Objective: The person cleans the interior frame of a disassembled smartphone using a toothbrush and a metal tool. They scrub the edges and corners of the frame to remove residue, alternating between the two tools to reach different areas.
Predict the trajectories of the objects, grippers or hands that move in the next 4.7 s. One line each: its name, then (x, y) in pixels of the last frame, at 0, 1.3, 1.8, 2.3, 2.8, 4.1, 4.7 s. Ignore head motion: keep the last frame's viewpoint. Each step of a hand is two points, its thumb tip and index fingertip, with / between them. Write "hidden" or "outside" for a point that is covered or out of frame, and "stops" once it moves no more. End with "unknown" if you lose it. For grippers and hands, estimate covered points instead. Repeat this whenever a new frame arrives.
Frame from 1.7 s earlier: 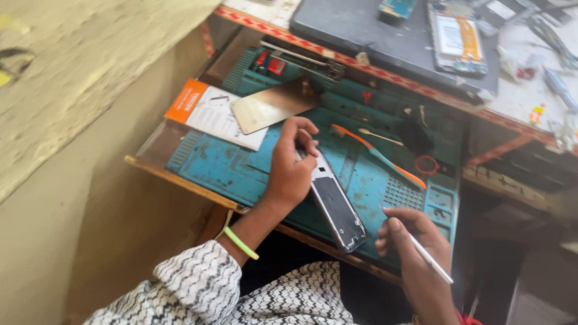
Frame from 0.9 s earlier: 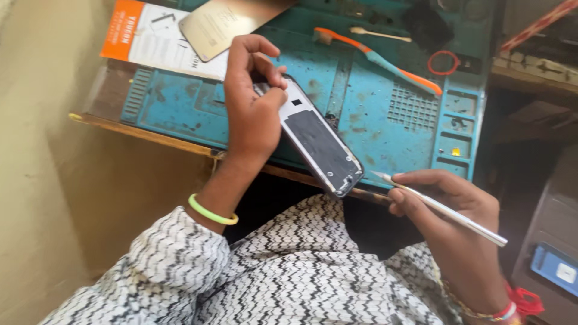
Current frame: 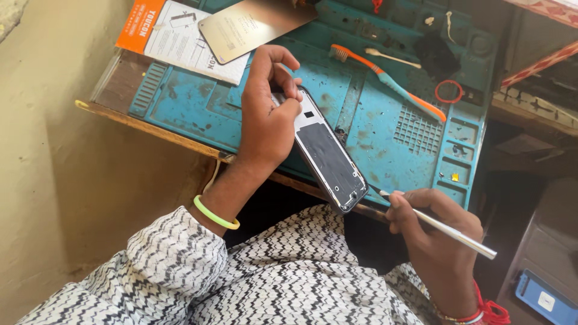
metal craft knife: (433, 222) (402, 219) (401, 208) (407, 194) (409, 196) (375, 184) (382, 150)
left hand: (294, 99)/(295, 68) (292, 91)/(289, 73) (290, 93)/(287, 75) stops
right hand: (394, 197)/(396, 200) (369, 191)/(379, 193) (365, 183)/(376, 188) (373, 174)/(378, 177) (373, 176)/(378, 181) (342, 163)/(353, 166) (355, 139)/(359, 128)

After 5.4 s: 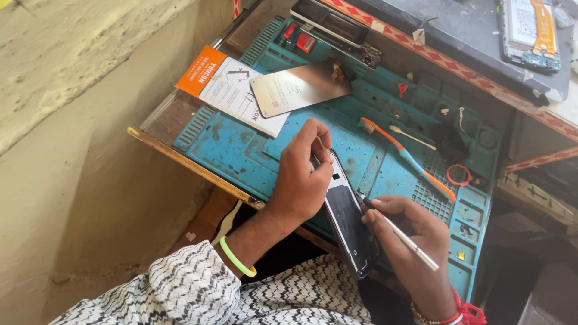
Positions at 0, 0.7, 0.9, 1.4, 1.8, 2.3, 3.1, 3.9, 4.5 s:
metal craft knife: (396, 229) (398, 227) (396, 227) (392, 226) (392, 226) (387, 219) (417, 208) stops
right hand: (372, 216)/(373, 206) (375, 214)/(374, 204) (372, 215)/(373, 207) (367, 210)/(372, 206) (367, 207)/(372, 204) (360, 205)/(364, 199) (382, 231)/(355, 192) (380, 225)/(348, 181) (416, 159)/(422, 149)

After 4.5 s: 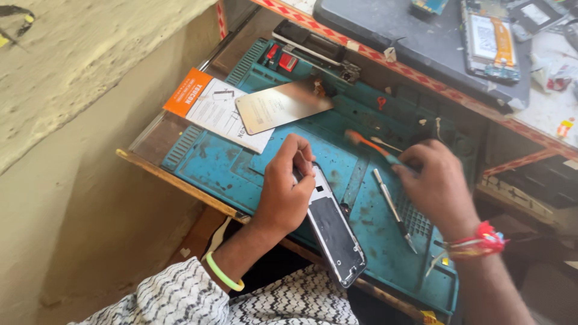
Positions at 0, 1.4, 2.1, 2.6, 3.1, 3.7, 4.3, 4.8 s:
orange and teal toothbrush: (397, 162) (412, 299) (417, 291) (399, 295) (387, 275) (384, 260) (395, 280) (392, 274)
right hand: (397, 164)/(402, 154) (415, 316)/(399, 294) (423, 314)/(404, 290) (404, 293)/(390, 262) (358, 259)/(344, 230) (347, 252)/(331, 221) (366, 266)/(349, 230) (366, 268)/(347, 227)

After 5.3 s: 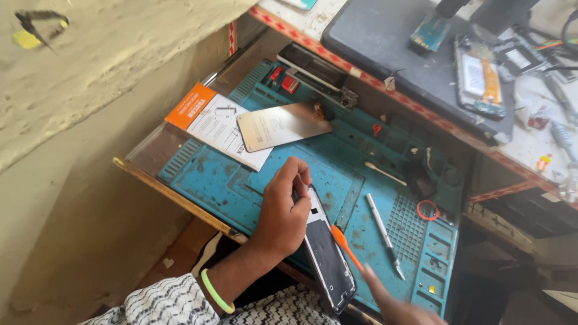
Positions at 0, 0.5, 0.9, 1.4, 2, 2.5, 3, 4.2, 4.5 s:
metal craft knife: (386, 237) (386, 237) (386, 237) (386, 237) (386, 237) (386, 237) (377, 240) outside outside
orange and teal toothbrush: (368, 275) (363, 269) (367, 279) (366, 282) (370, 294) (406, 204) (379, 217) stops
right hand: (366, 290)/(348, 243) (373, 289)/(349, 242) (378, 281)/(355, 246) (356, 269)/(333, 232) (339, 269)/(320, 237) (408, 225)/(411, 190) (380, 259)/(389, 253) (378, 314)/(376, 310) (371, 312)/(372, 308)

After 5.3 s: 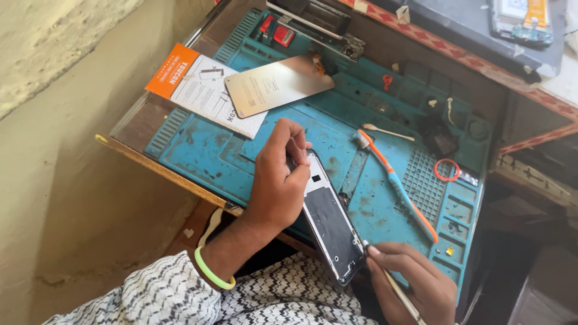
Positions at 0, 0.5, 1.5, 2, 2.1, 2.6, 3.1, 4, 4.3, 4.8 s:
metal craft knife: (396, 286) (402, 298) (393, 289) (401, 297) (398, 291) (386, 269) (385, 264) (376, 260) (370, 243) (370, 247)
right hand: (374, 268)/(379, 265) (377, 270)/(382, 268) (372, 262)/(379, 261) (377, 264)/(381, 260) (376, 265)/(379, 261) (363, 248)/(368, 243) (358, 237)/(362, 231) (354, 234)/(355, 225) (345, 219)/(345, 210) (347, 221)/(349, 214)

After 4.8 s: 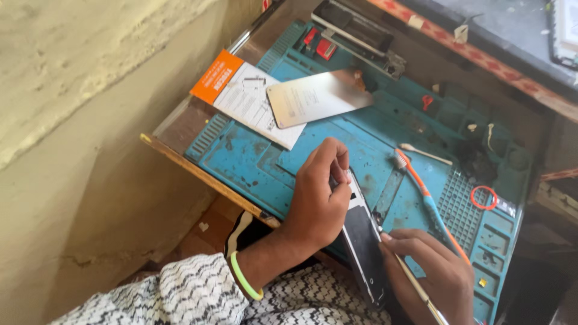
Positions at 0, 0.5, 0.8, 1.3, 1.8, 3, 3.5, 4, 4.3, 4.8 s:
metal craft knife: (408, 274) (401, 247) (408, 258) (401, 250) (418, 247) (417, 243) (415, 243) stops
right hand: (384, 243)/(386, 237) (375, 224)/(381, 218) (377, 230)/(381, 224) (378, 231)/(377, 221) (388, 227)/(391, 215) (386, 227)/(386, 218) (386, 227)/(384, 217) (381, 224)/(384, 215) (382, 225)/(384, 218) (382, 227)/(384, 220)

